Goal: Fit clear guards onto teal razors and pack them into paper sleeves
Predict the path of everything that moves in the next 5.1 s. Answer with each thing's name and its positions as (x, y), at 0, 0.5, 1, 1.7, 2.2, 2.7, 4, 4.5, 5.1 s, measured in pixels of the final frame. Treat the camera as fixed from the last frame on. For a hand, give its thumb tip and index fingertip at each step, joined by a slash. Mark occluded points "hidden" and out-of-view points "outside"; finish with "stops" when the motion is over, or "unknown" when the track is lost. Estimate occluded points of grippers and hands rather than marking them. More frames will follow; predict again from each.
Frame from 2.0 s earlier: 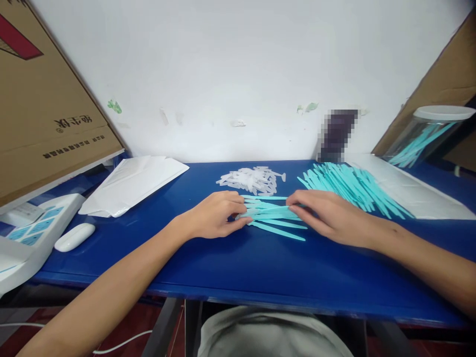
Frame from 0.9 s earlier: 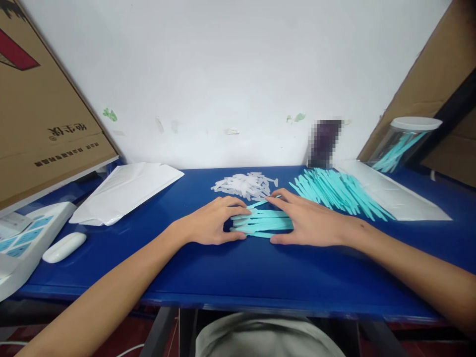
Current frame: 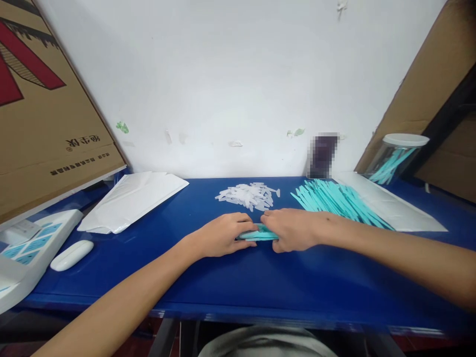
bunch of teal razors: (260, 234) (257, 233) (293, 195) (248, 214) (236, 183) (239, 179) hidden hidden hidden
white paper sleeve: (136, 199) (136, 199) (133, 200) (202, 182) (163, 206) (202, 214) (451, 175) (387, 191) (404, 203)
left hand: (255, 246)/(259, 233) (231, 212)/(238, 194) (173, 196)/(154, 178) (187, 165)/(196, 169) (162, 186)/(176, 175) (200, 205)/(210, 192) (344, 230)/(393, 251) (192, 176)/(192, 178) (193, 183)/(193, 184)
right hand: (275, 246)/(274, 236) (269, 233)/(263, 230) (270, 203)/(283, 213) (256, 225)/(261, 229) (227, 147)/(249, 145) (245, 192)/(228, 181) (394, 153)/(409, 151) (389, 185)/(391, 190) (345, 157)/(345, 166)

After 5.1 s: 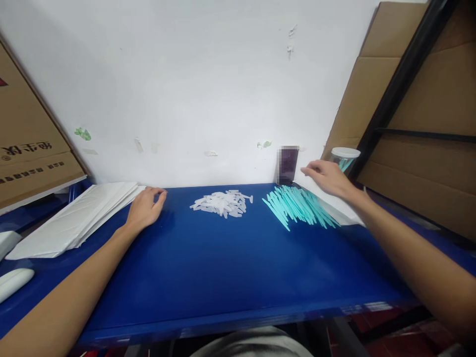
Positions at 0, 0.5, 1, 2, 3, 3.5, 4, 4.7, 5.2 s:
bunch of teal razors: hidden (279, 207) (279, 215) (240, 251) (238, 252) (234, 251) (231, 249) (231, 253) (232, 255)
left hand: (166, 194)/(166, 195) (180, 199)/(182, 206) (189, 202)/(190, 209) (216, 230)/(219, 226) (216, 226)/(223, 220) (227, 247)/(237, 236) (224, 237)/(229, 230) (221, 248)/(227, 241) (221, 243)/(226, 239)
right hand: (301, 167)/(303, 175) (264, 206)/(283, 208) (276, 217)/(285, 223) (251, 222)/(256, 223) (252, 238)/(259, 245) (246, 264)/(256, 260) (245, 259)/(252, 258) (246, 261)/(245, 264) (245, 254)/(238, 251)

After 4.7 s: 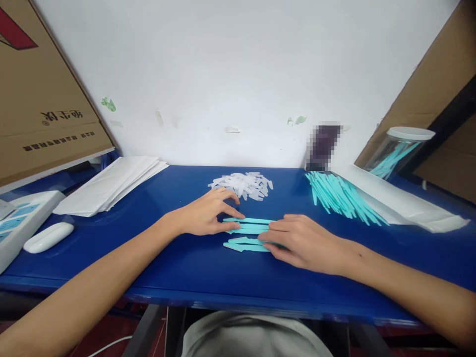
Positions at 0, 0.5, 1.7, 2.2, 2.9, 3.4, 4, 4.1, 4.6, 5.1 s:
bunch of teal razors: (250, 235) (251, 237) (256, 240) stops
small bunch of teal razors: hidden hidden hidden hidden (322, 183) (326, 173) (282, 183) (267, 200) (255, 217) (266, 222)
left hand: (239, 229)/(245, 222) (239, 224)/(244, 220) (242, 218)/(245, 217) (243, 228)/(249, 223) (243, 222)/(247, 220) (241, 221)/(246, 217) (238, 205)/(243, 198) (234, 195)/(238, 183) (239, 202)/(246, 198) (246, 223)/(256, 216)
right hand: (266, 246)/(264, 248) (265, 238)/(256, 234) (279, 216)/(270, 216) (328, 176)/(339, 182) (323, 186)/(332, 193) (329, 177)/(334, 185) (288, 194)/(295, 201) (277, 209)/(283, 214) (263, 212)/(262, 213) (290, 197)/(295, 197)

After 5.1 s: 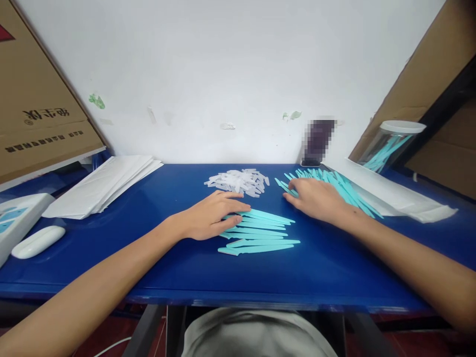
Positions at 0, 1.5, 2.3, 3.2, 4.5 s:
teal razor: (286, 187) (261, 206) (262, 198) (260, 205) (258, 207)
left hand: (244, 220)/(253, 213) (228, 197)/(238, 193) (232, 202)/(235, 202) (233, 205)/(235, 207) (225, 201)/(227, 201)
right hand: (286, 193)/(292, 193) (273, 207)/(278, 210) (278, 201)/(281, 204) (277, 205)/(277, 209) (272, 225)/(273, 225)

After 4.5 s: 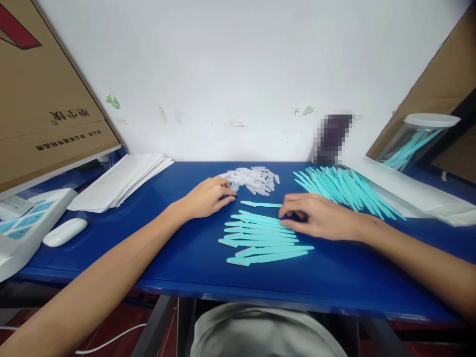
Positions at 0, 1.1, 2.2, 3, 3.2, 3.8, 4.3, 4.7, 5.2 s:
teal razor: hidden (271, 193) (276, 201) (275, 203) (273, 204) (269, 207) (268, 205) (268, 209) (268, 209)
clear razor guard: hidden (235, 198) (245, 204) (243, 204) (243, 204) (251, 208) hidden hidden hidden
left hand: (234, 198)/(235, 198) (232, 198)/(233, 201) (244, 205)/(244, 206) (240, 206)/(242, 206) (240, 206)/(242, 206) (250, 207)/(252, 206) (222, 188)/(234, 183) (229, 193)/(235, 194) (230, 196)/(232, 199)
right hand: (282, 223)/(283, 223) (292, 194)/(284, 192) (295, 198)/(283, 198) (295, 204)/(286, 204) (294, 205)/(284, 205) (289, 208)/(280, 210) (288, 207)/(289, 210) (283, 220)/(285, 220) (284, 218)/(291, 222)

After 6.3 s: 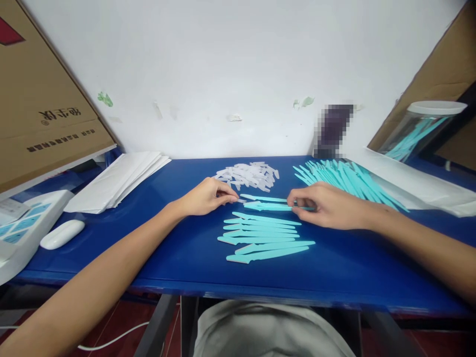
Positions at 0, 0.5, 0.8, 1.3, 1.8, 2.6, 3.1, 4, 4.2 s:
teal razor: (271, 207) (271, 205) (270, 206) (267, 205) (268, 211) (267, 214) (271, 217) hidden hidden
clear razor guard: hidden hidden hidden hidden hidden (230, 190) (238, 208) stops
left hand: (238, 199)/(240, 202) (234, 207)/(235, 210) (236, 207)/(236, 210) (242, 203)/(243, 205) (220, 185)/(226, 181) (233, 195)/(238, 190) (237, 212)/(236, 212) stops
right hand: (297, 212)/(295, 215) (295, 210)/(296, 213) (294, 210)/(293, 213) (290, 206)/(284, 208) (286, 216)/(285, 217) (291, 223)/(300, 224) (299, 223)/(303, 224) (296, 213)/(296, 216) (296, 213)/(296, 215)

